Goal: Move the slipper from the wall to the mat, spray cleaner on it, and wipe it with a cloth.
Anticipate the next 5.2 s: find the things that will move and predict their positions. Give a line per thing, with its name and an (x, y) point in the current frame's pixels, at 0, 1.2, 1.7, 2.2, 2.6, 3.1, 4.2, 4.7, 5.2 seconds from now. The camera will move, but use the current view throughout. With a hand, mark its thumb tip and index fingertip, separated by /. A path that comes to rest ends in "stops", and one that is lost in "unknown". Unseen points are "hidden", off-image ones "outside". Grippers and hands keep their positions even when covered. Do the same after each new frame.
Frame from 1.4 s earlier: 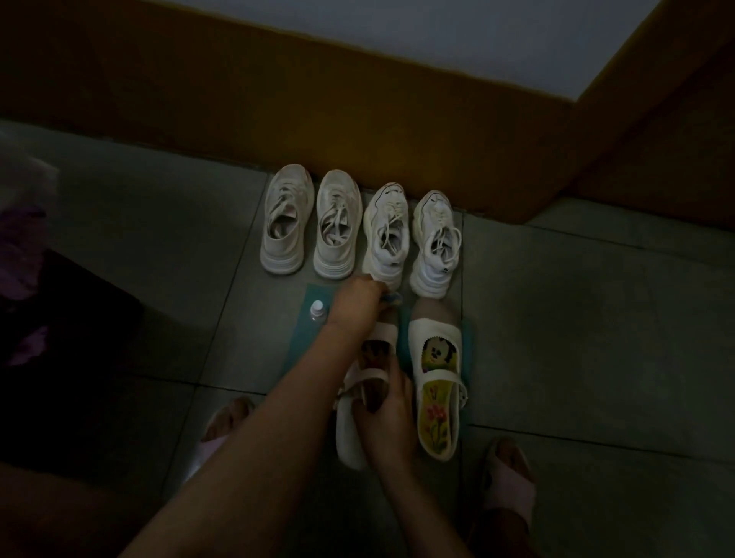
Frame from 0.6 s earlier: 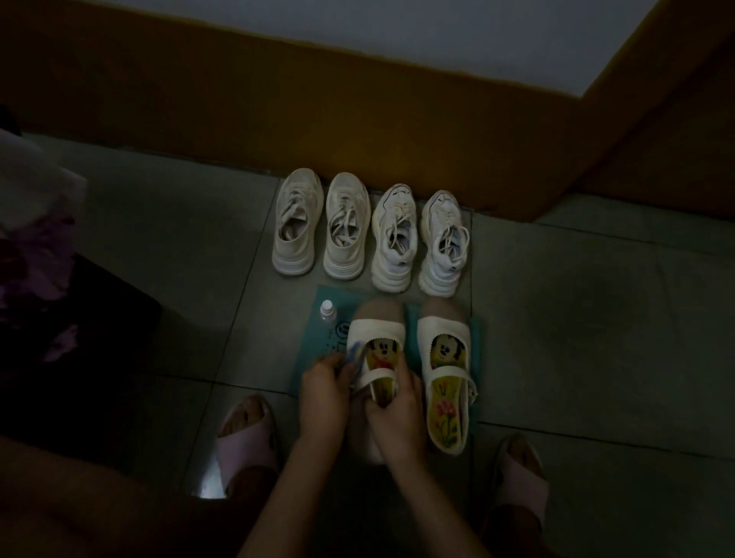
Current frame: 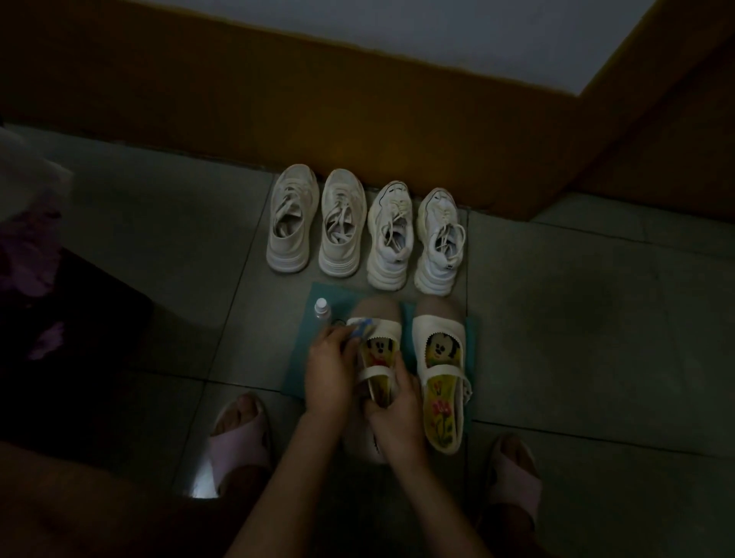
white strap slipper with cartoon insole: (377, 368) (372, 371) (365, 372) (365, 377) (365, 375) (379, 371) stops
blue patterned cloth: (361, 330) (359, 472) (311, 378) (322, 360) (317, 365) stops
left hand: (356, 337)/(359, 328) (353, 457)/(361, 466) (305, 368)/(309, 373) (313, 356)/(303, 347) (351, 419)/(344, 411) (358, 407)/(354, 399) (361, 426)/(352, 423) (355, 425)/(347, 420) (349, 420)/(342, 418)
right hand: (363, 396)/(394, 346) (352, 391)/(396, 347) (340, 386)/(394, 348) (356, 416)/(391, 394) (376, 429)/(373, 428) (391, 423)/(386, 422) (372, 424)/(372, 424) (378, 419)/(384, 414) (379, 422)/(418, 384)

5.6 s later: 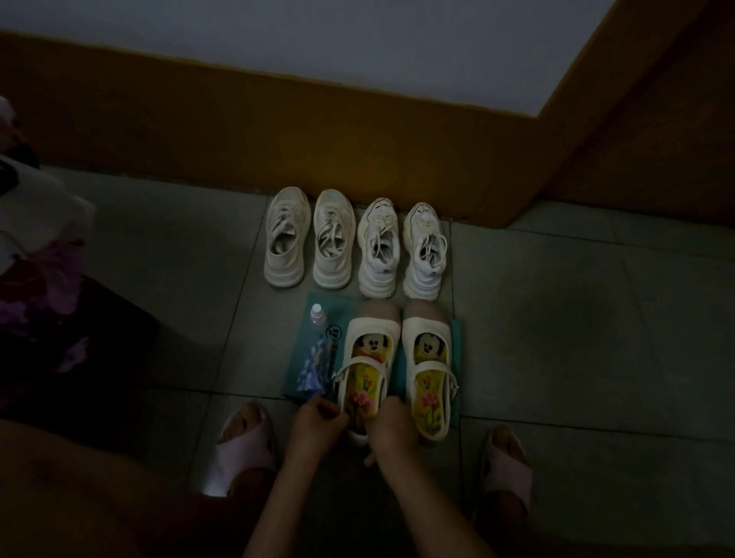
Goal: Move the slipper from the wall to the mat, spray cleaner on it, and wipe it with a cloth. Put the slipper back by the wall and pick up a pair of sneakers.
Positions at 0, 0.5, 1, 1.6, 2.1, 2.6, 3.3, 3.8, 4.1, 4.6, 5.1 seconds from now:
white strap slipper with cartoon insole: (367, 368) (368, 368) (367, 368) (367, 368) (367, 368) (367, 368) (371, 356) (370, 353) (380, 343) (462, 257) (473, 253)
white strap slipper with cartoon insole: (428, 368) (428, 368) (430, 368) (430, 368) (428, 367) (426, 367) (426, 368) (425, 368) (437, 367) (534, 291) (513, 278)
left hand: (343, 418)/(338, 415) (344, 412)/(339, 411) (417, 410)/(413, 411) (421, 410)/(413, 412) (421, 417)/(416, 411) (415, 415)/(412, 413) (392, 373)/(358, 334) (394, 369)/(346, 332) (399, 359)/(356, 318) (484, 266)/(439, 237) (492, 257)/(454, 239)
right hand: (364, 421)/(374, 418) (360, 400)/(375, 407) (456, 408)/(449, 415) (451, 415)/(451, 415) (437, 422)/(440, 417) (414, 415)/(442, 412) (416, 354)/(463, 343) (402, 367)/(455, 345) (422, 365)/(462, 343) (520, 283)/(547, 273) (507, 266)/(529, 262)

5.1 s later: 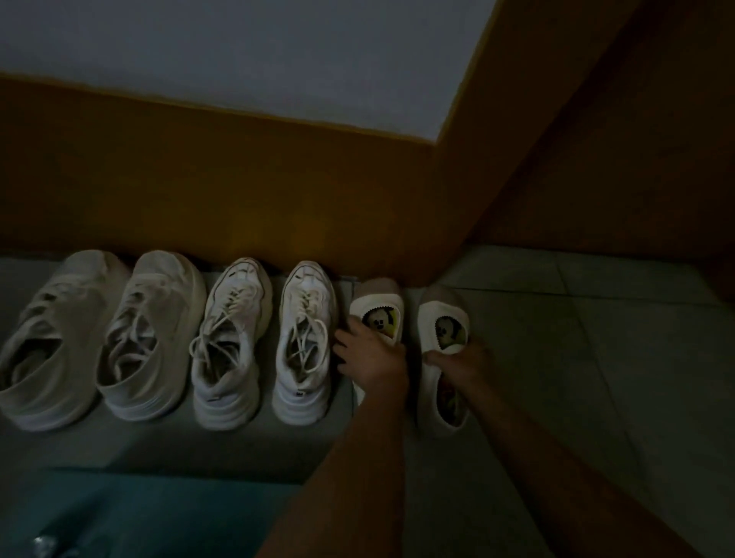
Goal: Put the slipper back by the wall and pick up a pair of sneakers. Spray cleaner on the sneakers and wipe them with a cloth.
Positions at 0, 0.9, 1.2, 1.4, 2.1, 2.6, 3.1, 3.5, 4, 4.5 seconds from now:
white strap slipper with cartoon insole: (443, 357) (428, 354) stops
chunky white sneaker with dark trim: (232, 343) (232, 343) (232, 343) (234, 336) (237, 338) (220, 347) outside outside outside outside
chunky white sneaker with dark trim: (305, 342) (305, 342) (305, 342) (301, 341) (304, 341) (312, 358) outside outside stops
small clear spray bottle: (48, 545) (48, 545) (48, 545) (48, 545) (48, 545) (48, 545) (48, 545) (48, 545) (48, 545) (36, 537)
left hand: (403, 343)/(347, 317) (377, 323)/(358, 316) (286, 265)/(267, 270) (255, 312)/(210, 288) (244, 327)/(209, 299) (220, 338)/(186, 300) outside outside outside outside
right hand: (426, 354)/(459, 341) (418, 319)/(448, 306) (329, 273)/(375, 261) (273, 304)/(333, 294) (281, 327)/(322, 317) (284, 343)/(338, 322) outside outside outside/(192, 518) outside/(0, 499)

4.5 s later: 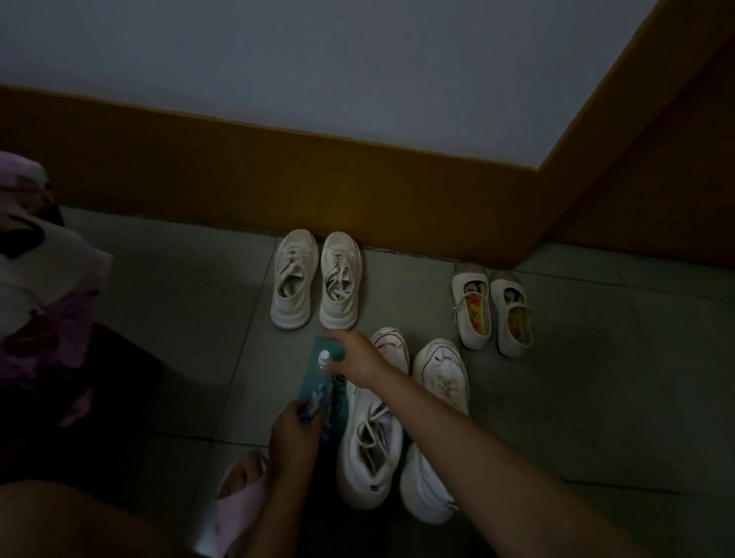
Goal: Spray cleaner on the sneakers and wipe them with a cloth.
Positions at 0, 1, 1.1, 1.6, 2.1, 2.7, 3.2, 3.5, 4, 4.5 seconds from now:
blue patterned cloth: (316, 403) (333, 370) (332, 370) (332, 373) (326, 376) (328, 378) stops
small clear spray bottle: (326, 362) (497, 334) (502, 340) (476, 355) (467, 350) (466, 349) (472, 349) (476, 355) hidden hidden
left hand: (322, 412)/(317, 410) (333, 370)/(333, 379) (331, 369)/(332, 378) (329, 374)/(330, 378) (327, 377)/(325, 381) (327, 379)/(326, 385) (328, 382)/(326, 388) stops
right hand: (325, 370)/(326, 335) (508, 300)/(487, 329) (518, 302)/(493, 336) (466, 341)/(475, 362) (454, 332)/(464, 358) (455, 331)/(465, 354) (465, 335)/(462, 356) (469, 341)/(469, 360) (447, 333)/(465, 358) (442, 321)/(459, 342)

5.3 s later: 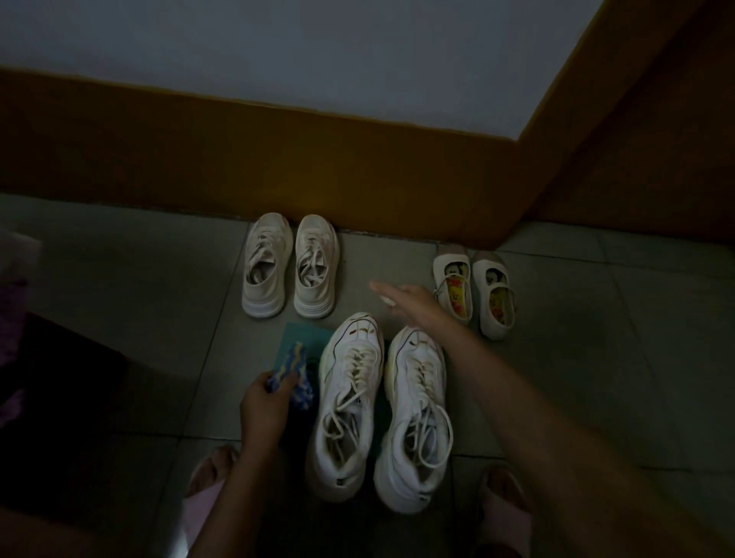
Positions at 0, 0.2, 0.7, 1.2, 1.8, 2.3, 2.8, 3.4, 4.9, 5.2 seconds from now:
blue patterned cloth: (293, 375) (289, 374) (291, 373) (291, 375) (294, 377) (295, 378) (295, 377) (246, 375) (412, 320) (439, 331)
small clear spray bottle: (390, 303) (388, 302) (393, 307) (390, 310) (389, 307) (393, 305) (397, 304) (287, 332) (300, 349) (300, 349)
left hand: (294, 375)/(292, 380) (290, 374)/(288, 380) (293, 372)/(291, 377) (292, 376)/(292, 379) (296, 376)/(294, 381) (300, 376)/(295, 384) (302, 372)/(296, 384) (245, 374)/(247, 375) (397, 308)/(402, 320) (427, 321)/(440, 328)
right hand: (372, 285)/(377, 299) (370, 290)/(378, 302) (372, 299)/(376, 310) (369, 302)/(376, 314) (375, 302)/(384, 311) (371, 306)/(390, 315) (374, 308)/(390, 318) (277, 343)/(279, 332) (415, 303)/(419, 290) (442, 312)/(433, 307)

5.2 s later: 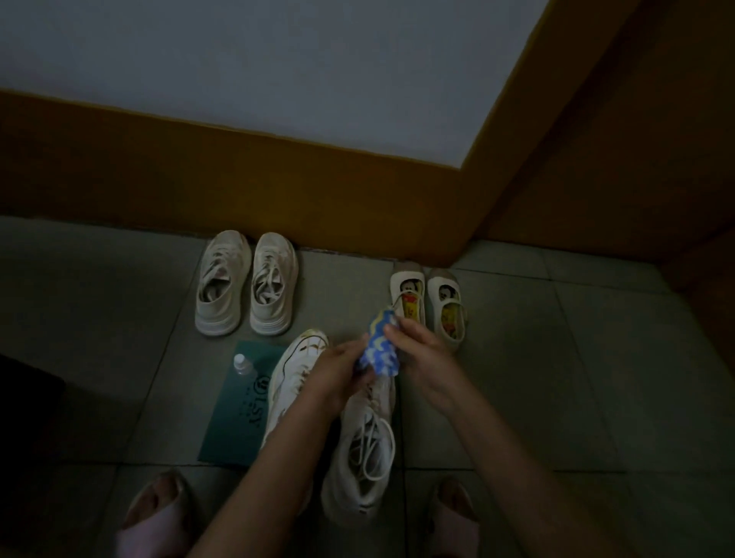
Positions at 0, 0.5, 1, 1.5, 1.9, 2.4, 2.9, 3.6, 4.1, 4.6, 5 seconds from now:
chunky white sneaker with dark trim: (362, 446) (361, 416) (359, 422) (356, 421) (359, 420) (360, 421) stops
blue patterned cloth: (380, 345) (395, 327) (378, 343) (393, 391) (379, 324) (357, 348) (391, 364) (365, 360) (400, 341) (374, 352) (400, 352)
left hand: (369, 336)/(381, 342) (403, 413)/(349, 368) (377, 414)/(347, 380) (372, 419)/(347, 387) stops
right hand: (383, 328)/(377, 323) (383, 324)/(386, 314) (371, 345)/(368, 342) (390, 389)/(386, 382) (376, 322)/(374, 317) (361, 359)/(353, 358) (400, 379)/(386, 376) (357, 365)/(354, 354) (398, 339)/(397, 324) (371, 354)/(369, 342) (394, 347)/(399, 333)

